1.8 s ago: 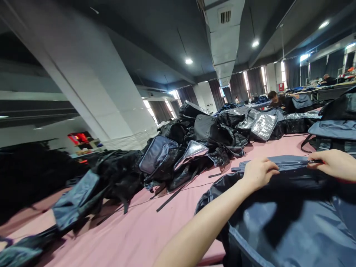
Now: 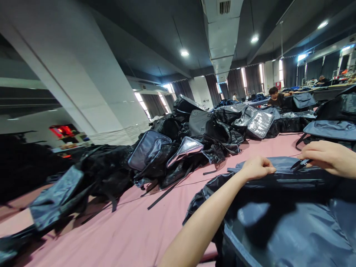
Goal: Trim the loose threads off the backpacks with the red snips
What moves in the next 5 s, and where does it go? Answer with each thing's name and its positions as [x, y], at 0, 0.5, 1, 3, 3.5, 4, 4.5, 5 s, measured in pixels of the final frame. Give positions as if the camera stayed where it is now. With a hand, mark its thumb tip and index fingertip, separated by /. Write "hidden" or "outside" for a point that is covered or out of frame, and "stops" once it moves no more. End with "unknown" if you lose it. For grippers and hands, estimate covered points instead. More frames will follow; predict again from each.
black camouflage backpack with gray lining: [284, 210] [284, 210] [283, 211] [288, 219] [287, 221] [289, 220] [291, 222] [291, 223]
red thread snips: [301, 164] [299, 167] [298, 169] hidden hidden hidden [329, 204] [328, 207]
left hand: [274, 171]/[272, 174] [275, 171]/[272, 175] [273, 171]/[273, 175] [275, 182]/[280, 182] [279, 192]/[281, 190] [282, 193]/[283, 191] [297, 185]/[292, 186] [286, 185]/[287, 188]

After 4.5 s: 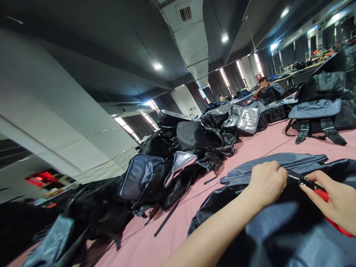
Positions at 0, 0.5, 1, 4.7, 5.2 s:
black camouflage backpack with gray lining: [284, 213] [283, 214] [284, 216] [263, 221] [267, 219]
left hand: [284, 176]/[280, 178] [274, 178]/[275, 181] [268, 170]/[266, 186] [221, 209]/[228, 201] [225, 209]/[231, 202]

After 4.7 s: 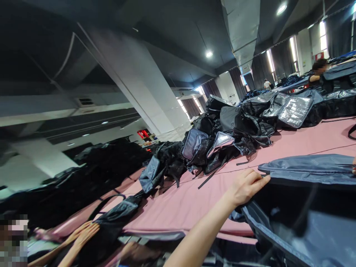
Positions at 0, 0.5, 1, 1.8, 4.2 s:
black camouflage backpack with gray lining: [306, 208] [311, 208] [333, 211] [324, 213] [340, 174]
left hand: [262, 182]/[269, 178] [264, 184]/[271, 180] [263, 177]/[269, 177] [307, 170]/[307, 174] [270, 139]/[281, 134]

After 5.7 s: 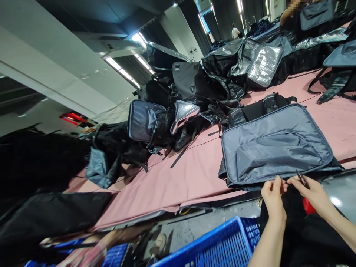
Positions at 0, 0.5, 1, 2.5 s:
red thread snips: hidden [306, 176] [297, 174] [284, 175]
left hand: [279, 176]/[282, 182] [279, 175]/[279, 181] [282, 176]/[280, 183] [265, 176]/[273, 183]

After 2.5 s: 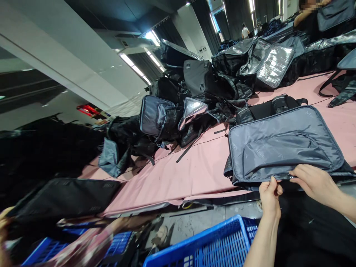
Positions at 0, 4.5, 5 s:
black camouflage backpack with gray lining: [285, 148] [305, 177] [300, 178]
red thread snips: [291, 177] [317, 213] outside
right hand: [292, 178]/[293, 178] [281, 203]/[276, 203] outside

